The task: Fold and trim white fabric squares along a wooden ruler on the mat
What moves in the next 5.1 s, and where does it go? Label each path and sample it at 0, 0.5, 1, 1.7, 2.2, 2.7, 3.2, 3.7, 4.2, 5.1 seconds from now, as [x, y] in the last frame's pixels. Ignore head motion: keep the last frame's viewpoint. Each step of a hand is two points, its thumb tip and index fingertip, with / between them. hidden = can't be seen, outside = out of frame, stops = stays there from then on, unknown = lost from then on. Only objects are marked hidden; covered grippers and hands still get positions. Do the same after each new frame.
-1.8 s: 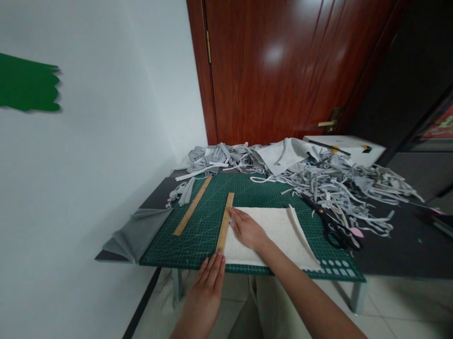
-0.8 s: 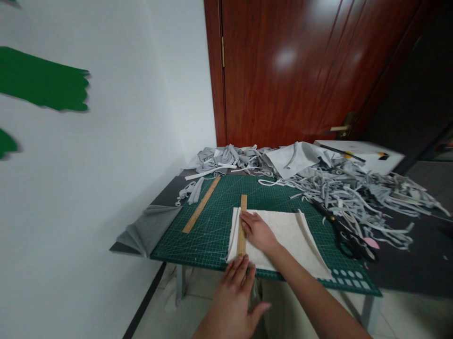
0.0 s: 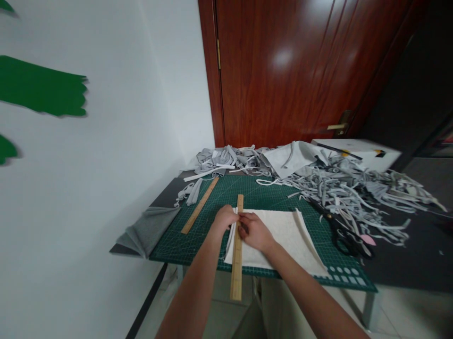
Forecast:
left hand: [238, 221]/[236, 219] [236, 217]/[236, 206] [227, 231]/[232, 220] [234, 289]/[239, 266] [231, 287]/[233, 266] [235, 284]/[234, 266] [237, 285]/[233, 267] [234, 284]/[234, 267] [235, 284]/[234, 267] [233, 288]/[234, 268]

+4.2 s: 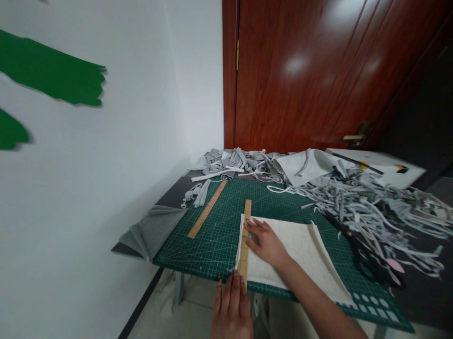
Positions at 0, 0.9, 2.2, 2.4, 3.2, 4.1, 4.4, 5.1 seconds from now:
left hand: [245, 301]/[244, 282] [243, 306]/[245, 283] [247, 213]/[242, 212] unknown

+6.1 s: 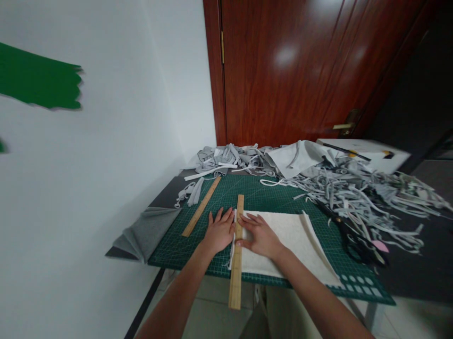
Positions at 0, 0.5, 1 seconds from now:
left hand: [233, 224]/[235, 212] [230, 223]/[234, 211] [224, 249]/[225, 236]

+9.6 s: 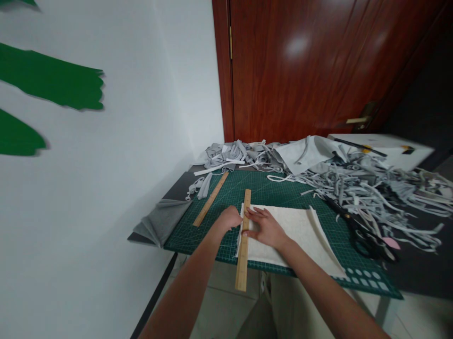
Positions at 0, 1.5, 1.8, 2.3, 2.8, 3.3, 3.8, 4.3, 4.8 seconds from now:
left hand: [242, 222]/[240, 225] [234, 249]/[234, 253] [234, 260]/[234, 267] [258, 257]/[250, 237] [254, 250]/[250, 235] [254, 249]/[251, 238] [256, 249]/[251, 239] [257, 250]/[250, 238] [259, 255]/[252, 244]

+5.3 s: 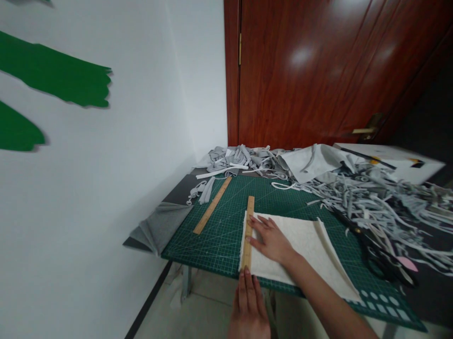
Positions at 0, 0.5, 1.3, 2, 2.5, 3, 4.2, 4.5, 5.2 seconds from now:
left hand: [257, 301]/[255, 279] [256, 318]/[254, 299] [254, 315]/[252, 298] [246, 300]/[251, 295] [244, 302]/[252, 294] [258, 294]/[252, 280] [260, 262]/[256, 245] [257, 264]/[256, 248] [271, 264]/[258, 238]
right hand: [249, 239]/[248, 223] [250, 239]/[249, 223] [249, 239]/[248, 223] [248, 239]/[247, 223] [248, 239]/[247, 223] [248, 240]/[247, 223] [249, 239]/[247, 222] [249, 239]/[247, 222] [257, 234]/[247, 223]

